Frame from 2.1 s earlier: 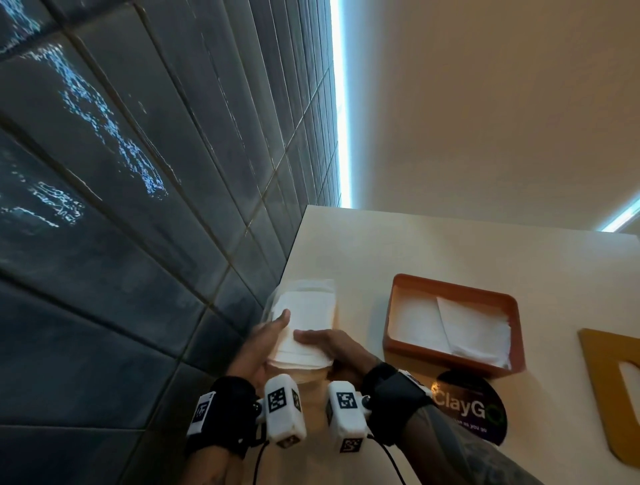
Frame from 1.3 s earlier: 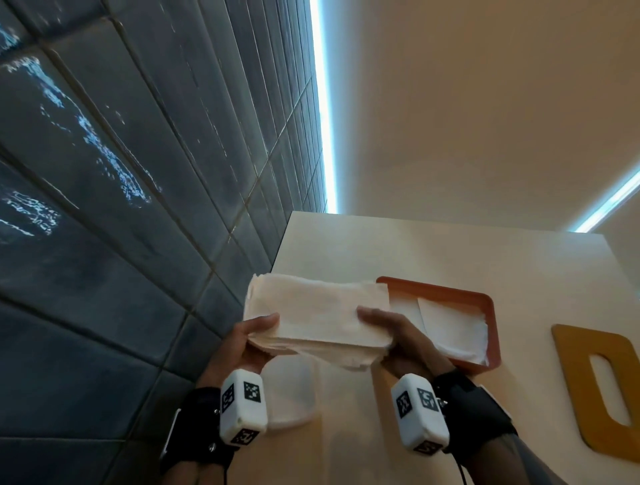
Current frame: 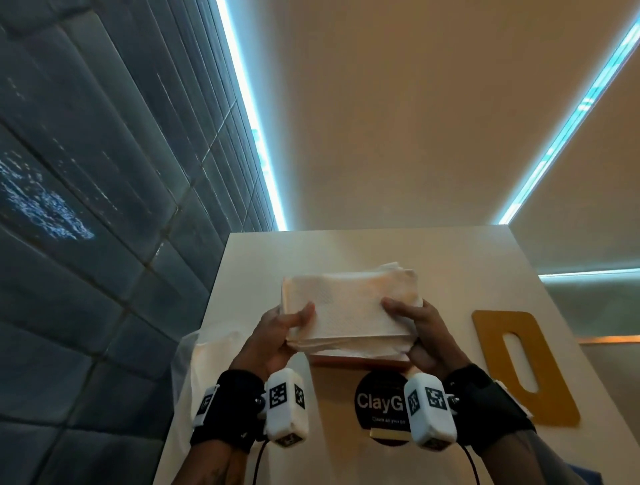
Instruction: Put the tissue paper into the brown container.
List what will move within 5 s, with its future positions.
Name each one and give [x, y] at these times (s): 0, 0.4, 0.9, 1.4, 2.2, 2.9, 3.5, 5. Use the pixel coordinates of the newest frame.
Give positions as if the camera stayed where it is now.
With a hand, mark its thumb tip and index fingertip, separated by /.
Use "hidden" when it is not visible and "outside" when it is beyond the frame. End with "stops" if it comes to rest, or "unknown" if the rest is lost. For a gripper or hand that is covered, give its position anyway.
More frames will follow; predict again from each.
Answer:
stack of white tissue paper: [350, 312] [357, 322] [364, 323] [361, 326] [349, 325] [365, 327] [365, 327] hidden
stack of white tissue paper: [212, 370] [212, 370] [212, 370] [212, 370] [212, 370] [204, 387] [205, 368] [346, 312]
left hand: [313, 307]/[316, 306] [318, 318]/[308, 310] [326, 320]/[313, 297] [343, 333]/[330, 300] [293, 337]/[280, 317] [230, 400]/[221, 390] [215, 365]/[215, 365] [318, 312]/[318, 304]
right hand: [383, 302]/[378, 295] [390, 309]/[398, 304] [389, 313]/[406, 304] [388, 334]/[391, 316] [348, 314]/[357, 307] [242, 399]/[249, 390] [222, 387]/[224, 382] [375, 295]/[369, 294]

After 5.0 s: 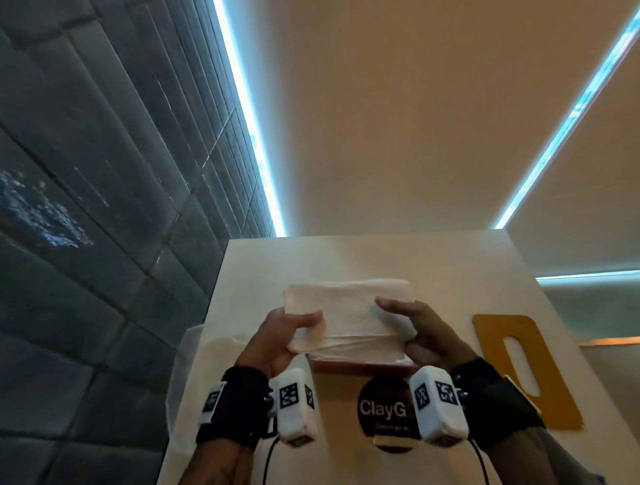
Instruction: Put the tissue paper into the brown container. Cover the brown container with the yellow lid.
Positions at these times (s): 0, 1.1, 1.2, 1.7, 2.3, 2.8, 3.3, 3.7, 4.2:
stack of white tissue paper: [349, 319] [370, 331] [372, 333] [367, 331] [375, 333] [382, 333] [361, 328] stops
yellow slotted lid: [525, 369] [525, 369] [525, 369] [525, 369] [525, 369] [503, 352] [366, 325] [367, 331] [366, 333]
left hand: [319, 319]/[318, 310] [325, 318]/[317, 298] [325, 318]/[318, 299] [348, 337]/[334, 318] [362, 344]/[337, 317] [368, 339]/[367, 314] [366, 362]/[355, 316] [344, 369]/[344, 331] [348, 368]/[343, 333]
right hand: [376, 301]/[369, 300] [395, 332]/[411, 335] [398, 323]/[422, 330] [383, 345]/[391, 316] [452, 330]/[464, 323] [476, 367]/[494, 344] [359, 361]/[359, 321] [371, 363]/[358, 325] [404, 323]/[407, 340]

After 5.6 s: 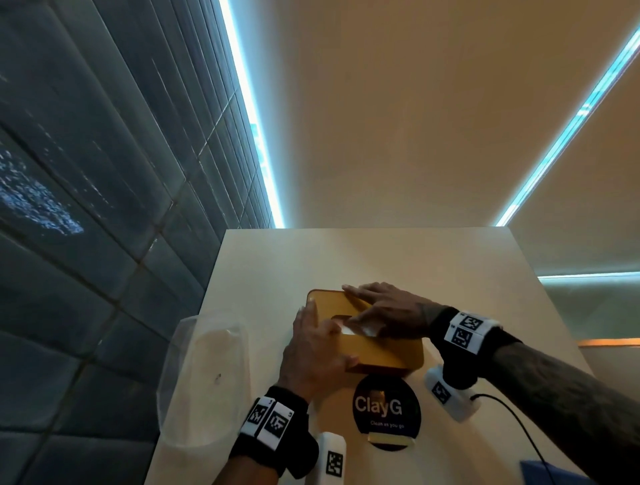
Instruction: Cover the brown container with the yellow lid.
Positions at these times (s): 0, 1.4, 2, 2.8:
stack of white tissue paper: [352, 329] [363, 323] [369, 321] [363, 317]
left hand: [360, 357]/[343, 323] [351, 336]/[341, 312] [341, 315]/[340, 311] [337, 324]/[335, 316]
right hand: [372, 329]/[343, 320] [369, 325]/[372, 315] [376, 312]/[378, 311] [375, 312]/[377, 312]

